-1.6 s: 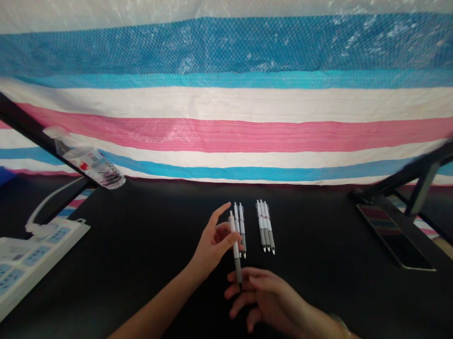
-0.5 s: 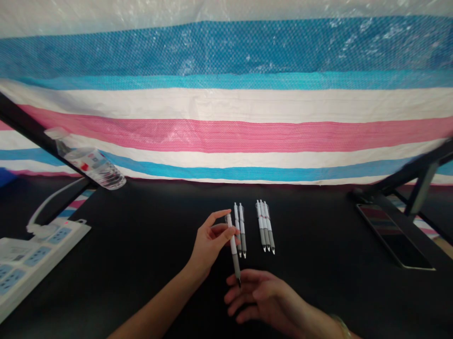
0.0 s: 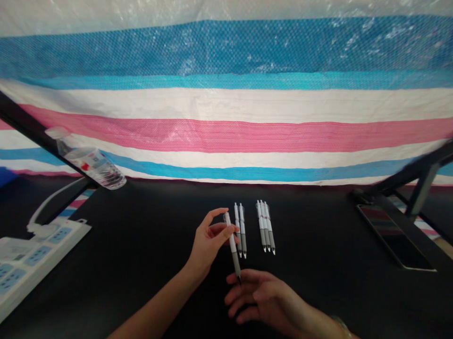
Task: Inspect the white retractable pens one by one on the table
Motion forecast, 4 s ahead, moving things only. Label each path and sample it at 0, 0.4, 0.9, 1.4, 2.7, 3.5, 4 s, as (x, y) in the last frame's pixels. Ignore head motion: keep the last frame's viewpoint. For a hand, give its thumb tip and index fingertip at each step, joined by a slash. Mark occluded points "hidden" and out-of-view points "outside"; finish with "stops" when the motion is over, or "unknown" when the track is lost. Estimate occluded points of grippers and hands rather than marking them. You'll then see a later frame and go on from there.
white retractable pen with grey grip: (234, 246) (230, 240) (231, 227) stops
white retractable pen with grey grip: (261, 226) (261, 226) (261, 226) (260, 222) (241, 266) (237, 264) (236, 264)
left hand: (236, 226)/(227, 211) (232, 221)/(222, 206) (228, 220)/(219, 200) (230, 226)/(228, 213) (231, 225)/(224, 251) (225, 220)/(222, 248) (227, 221)/(223, 247)
right hand: (256, 304)/(229, 283) (252, 306)/(229, 287) (256, 305)/(234, 290) (267, 257)/(250, 243) (252, 279)/(233, 292) (248, 284)/(245, 293) (246, 289)/(243, 292)

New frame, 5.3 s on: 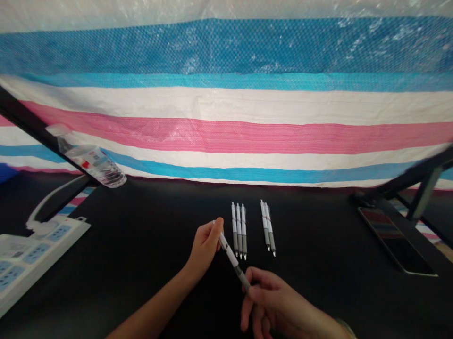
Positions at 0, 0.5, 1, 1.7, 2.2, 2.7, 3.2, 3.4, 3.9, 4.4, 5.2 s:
white retractable pen with grey grip: (234, 261) (225, 250) (231, 257) (237, 265) (234, 262) (233, 261) (233, 260) (234, 259) (237, 260) (239, 248) (233, 247)
left hand: (222, 217)/(219, 244) (204, 206)/(203, 230) (213, 212)/(211, 238) (226, 223)/(223, 250) (221, 220)/(220, 247) (219, 219)/(218, 245) (220, 219)/(218, 245) (221, 219)/(219, 245) (224, 222)/(223, 246) (238, 233)/(234, 221) (235, 227)/(229, 210)
right hand: (247, 286)/(248, 289) (251, 296)/(250, 294) (251, 294)/(251, 292) (247, 294)/(251, 287) (247, 282)/(238, 291) (244, 286)/(244, 297) (246, 279)/(240, 298) (243, 284)/(244, 299) (251, 281)/(256, 310) (250, 271)/(241, 298) (251, 284)/(228, 281)

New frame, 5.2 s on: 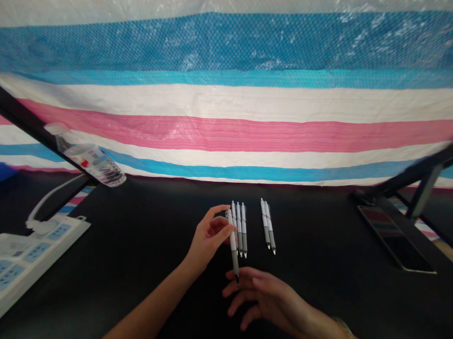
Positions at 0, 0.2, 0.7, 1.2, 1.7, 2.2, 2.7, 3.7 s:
white retractable pen with grey grip: (234, 245) (233, 245) (232, 238) (228, 237) (229, 230) stops
white retractable pen with grey grip: (265, 224) (265, 224) (265, 224) (265, 224) (265, 224) (265, 222) (268, 242) (244, 275)
left hand: (235, 226)/(229, 209) (236, 225)/(229, 208) (232, 221)/(224, 203) (228, 219)/(223, 203) (226, 218)/(221, 202) (225, 222)/(221, 207) (234, 229)/(232, 238) (233, 270)/(241, 282)
right hand: (252, 282)/(229, 279) (252, 282)/(229, 279) (253, 284)/(231, 279) (249, 302)/(229, 287) (247, 315)/(234, 306) (268, 255)/(254, 242) (272, 260)/(262, 258) (262, 269)/(263, 286)

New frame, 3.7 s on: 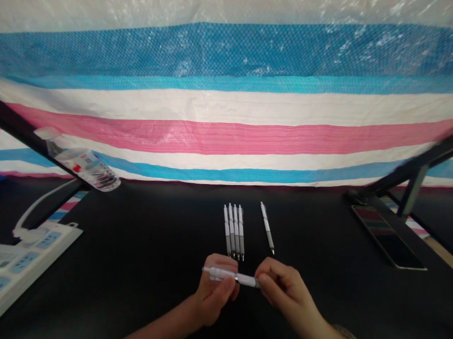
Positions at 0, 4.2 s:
right hand: (258, 272)/(260, 289) (271, 279)/(266, 275)

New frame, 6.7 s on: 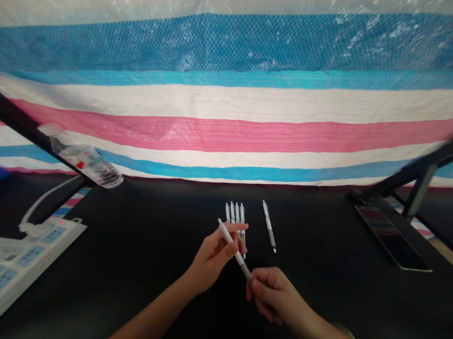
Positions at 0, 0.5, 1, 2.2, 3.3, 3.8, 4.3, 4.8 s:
white retractable pen with grey grip: (237, 254) (227, 243) (227, 244) (222, 230) stops
white retractable pen with grey grip: (269, 226) (269, 226) (269, 226) (269, 226) (271, 222) (250, 269) (238, 276) (239, 271)
left hand: (238, 243)/(246, 227) (232, 228)/(223, 207) (231, 226)/(222, 208) (225, 219)/(219, 205) (255, 264)/(245, 286) (246, 274)/(239, 291) (229, 263)/(220, 294) (228, 260)/(232, 283)
right hand: (247, 278)/(246, 299) (245, 287)/(234, 286) (245, 286)/(236, 287) (245, 289)/(237, 290) (277, 236)/(281, 248) (285, 252)/(284, 282) (261, 266)/(258, 281) (266, 274)/(260, 269)

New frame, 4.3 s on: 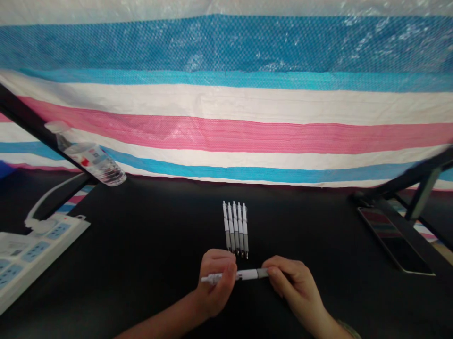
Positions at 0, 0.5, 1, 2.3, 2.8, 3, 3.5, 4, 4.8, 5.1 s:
white retractable pen with grey grip: (243, 275) (243, 270) (245, 277) (243, 275) (242, 272) (243, 267) (248, 263) (246, 267) (240, 274) (238, 269)
left hand: (233, 262)/(223, 293) (231, 259)/(234, 282) (230, 271)/(234, 292) (221, 266)/(232, 295) (219, 263)/(231, 295) (217, 261)/(228, 291) (213, 256)/(226, 286) (218, 257)/(228, 286) (221, 263)/(230, 292) (218, 257)/(227, 288)
right hand: (264, 266)/(261, 281) (269, 274)/(263, 269) (262, 280)/(257, 292) (280, 275)/(277, 294) (278, 266)/(276, 284) (289, 265)/(283, 267) (306, 267)/(303, 265) (292, 269)/(288, 268) (273, 278)/(271, 301) (269, 277)/(265, 276)

